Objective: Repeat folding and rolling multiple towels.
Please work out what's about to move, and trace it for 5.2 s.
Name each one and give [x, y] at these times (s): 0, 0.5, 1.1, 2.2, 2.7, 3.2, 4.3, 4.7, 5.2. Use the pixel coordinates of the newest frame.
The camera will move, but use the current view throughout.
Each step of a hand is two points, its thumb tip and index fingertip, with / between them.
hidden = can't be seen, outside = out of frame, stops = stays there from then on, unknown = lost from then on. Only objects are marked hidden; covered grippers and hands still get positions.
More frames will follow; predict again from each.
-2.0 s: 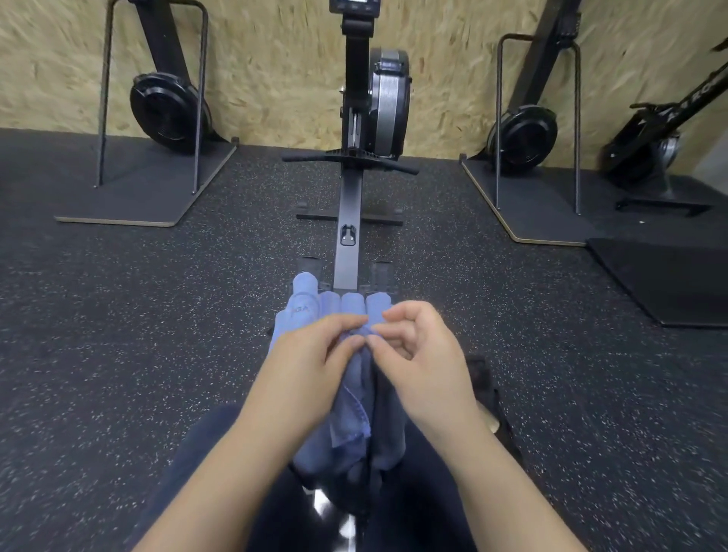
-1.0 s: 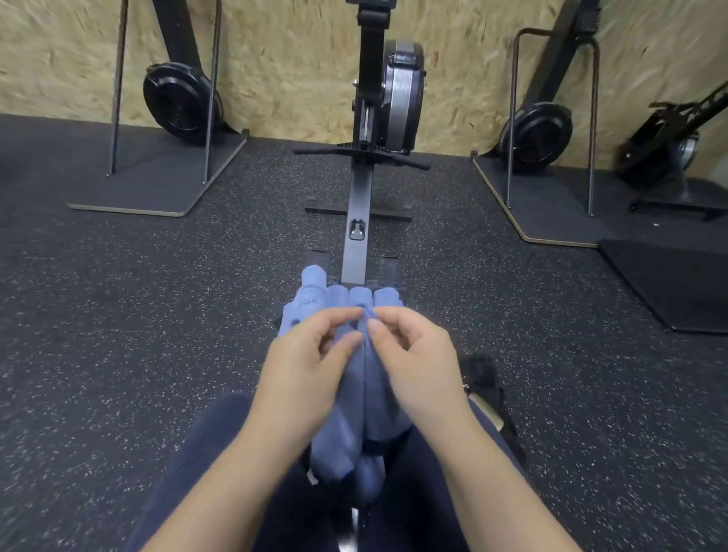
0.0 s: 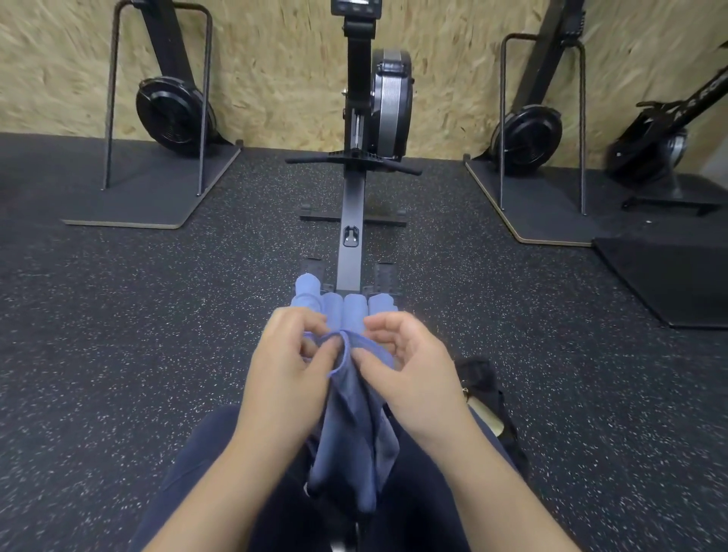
blue microfiber towel: [353, 419] [360, 417] [351, 439] [385, 385] [381, 342] [454, 339] [406, 327] [385, 337] [366, 330]
left hand: [334, 339]/[334, 338] [354, 342]/[363, 325] [351, 340]/[350, 352] [353, 349]/[355, 349] [281, 323]/[263, 316] [334, 325]/[326, 308] [302, 365]/[316, 349] [255, 352]/[273, 343] [212, 329]/[221, 319]
right hand: [348, 354]/[356, 331] [361, 337]/[343, 332] [359, 342]/[341, 345] [423, 287]/[409, 289] [501, 247]/[482, 240] [480, 244]/[461, 242] [481, 222]/[461, 216] [490, 235]/[470, 228] [494, 229]/[475, 224]

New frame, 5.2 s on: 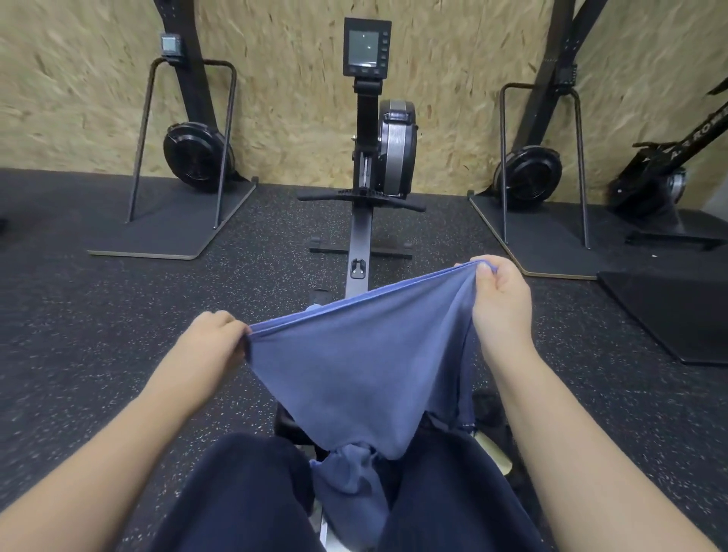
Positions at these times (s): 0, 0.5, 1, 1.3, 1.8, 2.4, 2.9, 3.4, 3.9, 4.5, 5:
blue microfiber towel: [370, 359] [357, 323] [366, 351] [355, 350] [378, 372] [355, 408] [356, 413] [347, 421] [375, 406] [378, 359] [376, 351]
left hand: [228, 356]/[237, 347] [219, 271]/[218, 278] [232, 276]/[231, 286] [227, 276]/[224, 273] [308, 285]/[323, 277] [371, 316]/[384, 318] [383, 339]/[373, 327] [380, 337]/[374, 324] [362, 362]/[366, 339] [324, 301]/[331, 303] [335, 320]/[350, 298]
right hand: [485, 267]/[469, 263] [502, 256]/[488, 252] [508, 260]/[494, 259] [504, 262]/[489, 261] [464, 261]/[461, 288] [380, 309]/[376, 313] [375, 328]/[355, 335] [365, 344]/[360, 344] [399, 327]/[394, 321] [448, 296]/[442, 295] [432, 298]/[433, 294]

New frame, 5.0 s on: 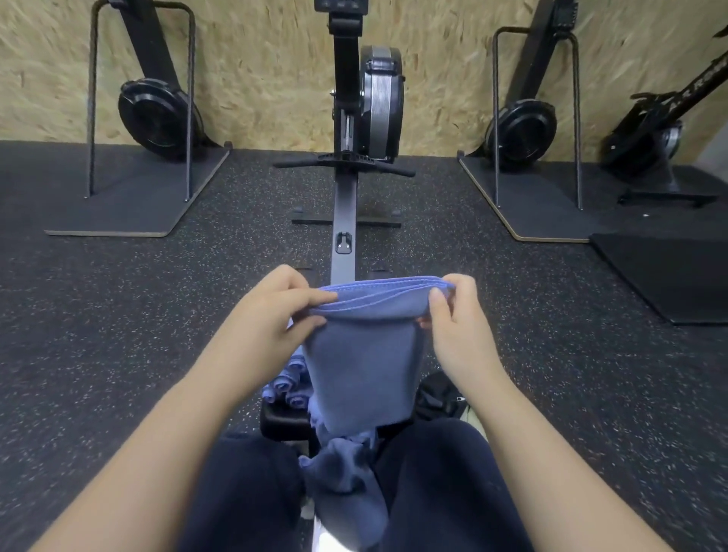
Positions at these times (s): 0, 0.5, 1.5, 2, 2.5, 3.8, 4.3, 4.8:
blue microfiber towel: [366, 355] [360, 351] [350, 303] [353, 328] [355, 338] [352, 344] [351, 339] [350, 338]
left hand: [315, 320]/[332, 292] [314, 324]/[320, 317] [313, 259]/[317, 248] [331, 278]/[329, 266] [336, 319]/[351, 283] [316, 400]/[342, 364] [333, 372]/[333, 372] [306, 382]/[317, 375]
right hand: [432, 287]/[433, 282] [407, 321]/[418, 322] [388, 254]/[391, 254] [384, 271]/[384, 274] [379, 303]/[376, 291] [399, 367]/[391, 362] [359, 390]/[362, 374] [388, 371]/[378, 369]

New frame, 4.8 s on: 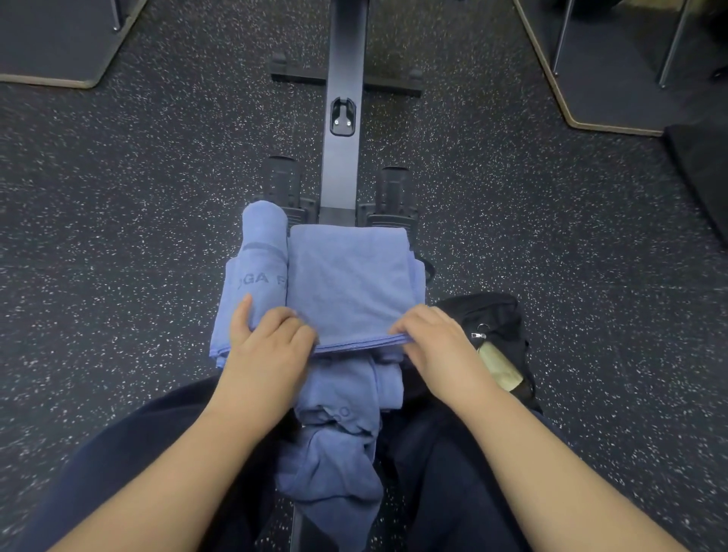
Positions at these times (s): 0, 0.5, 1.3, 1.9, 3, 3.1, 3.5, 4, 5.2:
left hand: [280, 354]/[296, 346] [305, 314]/[291, 331] [299, 330]/[302, 328] [296, 321]/[302, 316] [293, 313]/[303, 306] [290, 312]/[302, 305] [284, 310]/[300, 305] [308, 317]/[308, 308] [286, 304]/[301, 295]
right hand: [406, 346]/[390, 340] [396, 323]/[395, 323] [391, 337]/[388, 332] [389, 326]/[384, 318] [391, 330]/[380, 307] [390, 334]/[379, 308] [395, 312]/[383, 300] [384, 314]/[381, 301] [423, 302]/[416, 286]

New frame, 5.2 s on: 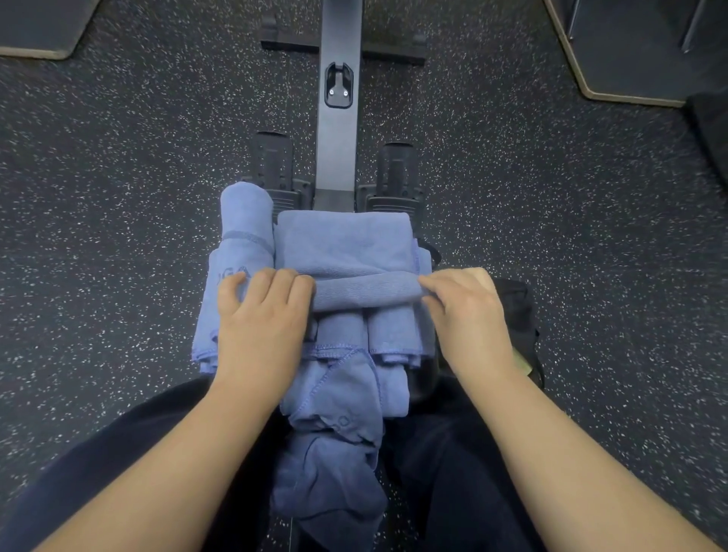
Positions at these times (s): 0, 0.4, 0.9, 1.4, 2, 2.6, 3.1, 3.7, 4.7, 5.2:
blue microfiber towel: [347, 269] [345, 271] [348, 272] [353, 302] [352, 297] [352, 293] [352, 288] [349, 282] [352, 271] [357, 281]
left hand: [276, 303]/[293, 292] [282, 304]/[296, 294] [294, 303]/[306, 287] [286, 352]/[305, 333] [297, 322]/[295, 325] [301, 329]/[311, 320] [315, 330]/[315, 307] [292, 313]/[309, 296] [302, 306]/[320, 281] [299, 311]/[325, 290]
right hand: [431, 298]/[423, 280] [399, 306]/[384, 282] [401, 301]/[388, 284] [405, 359]/[392, 335] [396, 326]/[394, 324] [405, 332]/[383, 319] [392, 334]/[383, 303] [387, 320]/[379, 293] [391, 316]/[378, 278] [404, 318]/[382, 292]

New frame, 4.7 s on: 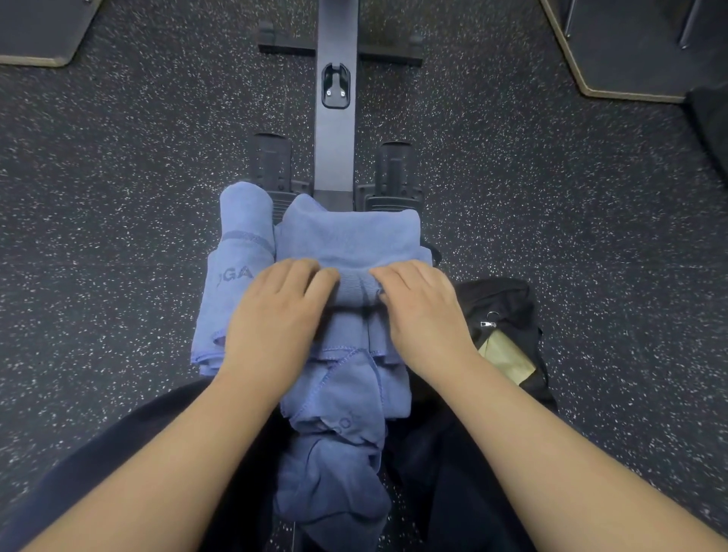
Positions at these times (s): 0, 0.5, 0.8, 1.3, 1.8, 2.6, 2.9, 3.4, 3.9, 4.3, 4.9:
blue microfiber towel: [351, 271] [356, 281] [357, 313] [357, 314] [356, 309] [356, 294] [355, 287] [355, 279] [358, 271] [359, 262] [358, 253]
left hand: [302, 307]/[319, 281] [298, 312]/[324, 289] [300, 362]/[329, 331] [310, 344]/[330, 321] [317, 333]/[329, 323] [323, 320]/[337, 303] [307, 309]/[330, 287] [321, 299]/[337, 285] [319, 308]/[335, 268] [322, 301]/[331, 255] [327, 269]/[335, 246]
right hand: [391, 316]/[378, 278] [405, 317]/[382, 291] [413, 352]/[385, 332] [403, 324]/[397, 319] [387, 343]/[376, 333] [386, 326]/[378, 295] [391, 325]/[378, 291] [393, 305]/[378, 274] [397, 290]/[380, 259] [396, 292]/[379, 262] [394, 267]/[375, 240]

